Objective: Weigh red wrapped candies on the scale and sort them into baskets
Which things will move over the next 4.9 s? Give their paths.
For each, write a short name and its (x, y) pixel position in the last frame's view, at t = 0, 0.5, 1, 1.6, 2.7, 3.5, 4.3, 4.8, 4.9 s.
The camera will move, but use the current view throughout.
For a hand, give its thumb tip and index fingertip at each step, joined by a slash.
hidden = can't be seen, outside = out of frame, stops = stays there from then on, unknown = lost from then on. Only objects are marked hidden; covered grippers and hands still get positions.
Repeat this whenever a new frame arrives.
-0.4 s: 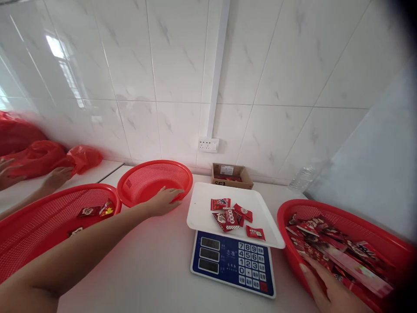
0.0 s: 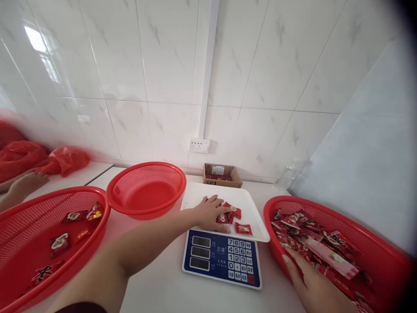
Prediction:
handful of red wrapped candies: (222, 215) (208, 193) (158, 181) (161, 195) stops
handful of red wrapped candies: (238, 221) (238, 221) (238, 221) (228, 214) (145, 203) stops
pair of red candy packets: hidden hidden hidden hidden hidden (325, 255) (234, 207) (239, 209) (239, 209)
left hand: (231, 233)/(234, 209) (215, 203)/(211, 187) (183, 189)/(179, 184) (241, 217)/(237, 212) (182, 229)/(185, 224) (177, 229)/(178, 226) stops
right hand: (287, 258)/(285, 245) (288, 258)/(285, 245) (288, 255)/(285, 246) (288, 256)/(283, 247) (296, 257)/(280, 237) (329, 248)/(319, 242) (232, 204)/(230, 194) (284, 216)/(279, 203) (309, 240)/(305, 226)

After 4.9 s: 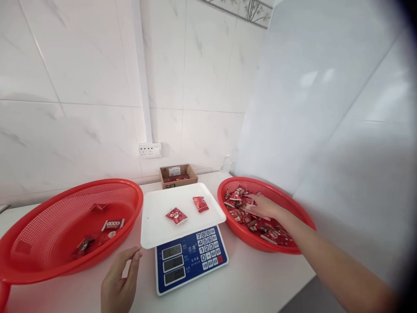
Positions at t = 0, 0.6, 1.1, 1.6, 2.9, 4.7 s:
handful of mixed red candies: hidden hidden (270, 227) (266, 226) (182, 215) (182, 215)
right hand: (249, 208)/(244, 198) (267, 234)/(255, 218) (271, 227)/(263, 222) (265, 238)/(258, 223) (190, 193)/(187, 185) (207, 200)/(207, 187)

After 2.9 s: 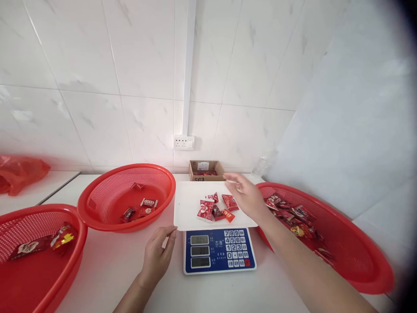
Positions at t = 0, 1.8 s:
right hand: (227, 188)/(222, 179) (246, 199)/(245, 185)

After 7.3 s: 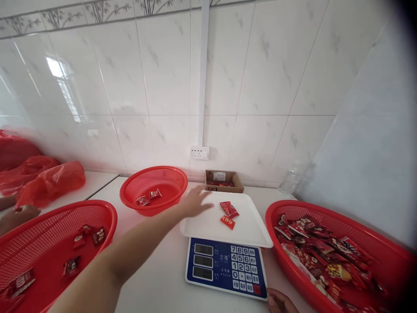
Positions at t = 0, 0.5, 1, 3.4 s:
clear plastic water bottle: (290, 181) (290, 181) (290, 181) outside
pair of red candy packets: (229, 210) (224, 213) hidden (155, 194)
left hand: (213, 205)/(211, 193) (231, 215)/(225, 212) (177, 185)/(172, 185) outside

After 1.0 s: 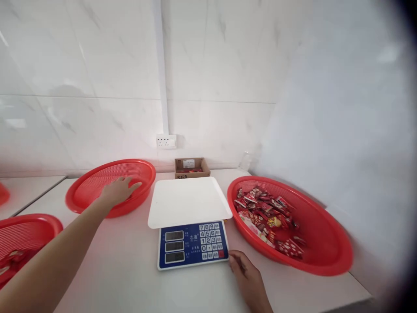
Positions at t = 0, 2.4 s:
clear plastic water bottle: (245, 162) outside
left hand: (140, 180)/(134, 180) outside/(198, 299)
right hand: (229, 255)/(225, 255) outside/(183, 270)

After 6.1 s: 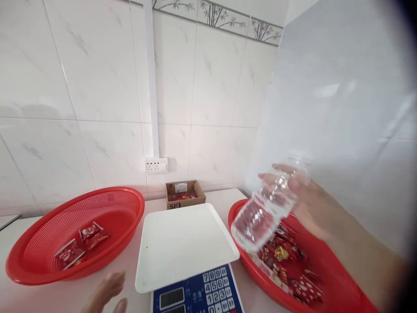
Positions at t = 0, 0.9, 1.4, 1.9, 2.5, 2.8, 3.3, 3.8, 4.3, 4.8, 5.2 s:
clear plastic water bottle: (267, 209) (235, 179) stops
long pink snack packet: (268, 271) (268, 271) (268, 271) (267, 239) (266, 260) stops
pair of red and white candies: hidden hidden hidden hidden (291, 268) (295, 254) (199, 233) (194, 232) stops
red candy packet with white print: hidden hidden hidden hidden hidden hidden hidden hidden hidden (281, 238) (237, 222)
bunch of dark red candies: hidden hidden hidden hidden hidden hidden hidden hidden hidden (288, 245) (254, 217)
right hand: (281, 176)/(266, 167) (233, 172)/(243, 168) (269, 238)/(261, 223) (271, 252)/(266, 251) (297, 293)/(278, 259) (292, 255)/(288, 253) (198, 224)/(199, 222) (251, 219)/(248, 207) (288, 283)/(268, 247) (291, 251)/(283, 244) (247, 222)/(245, 216)

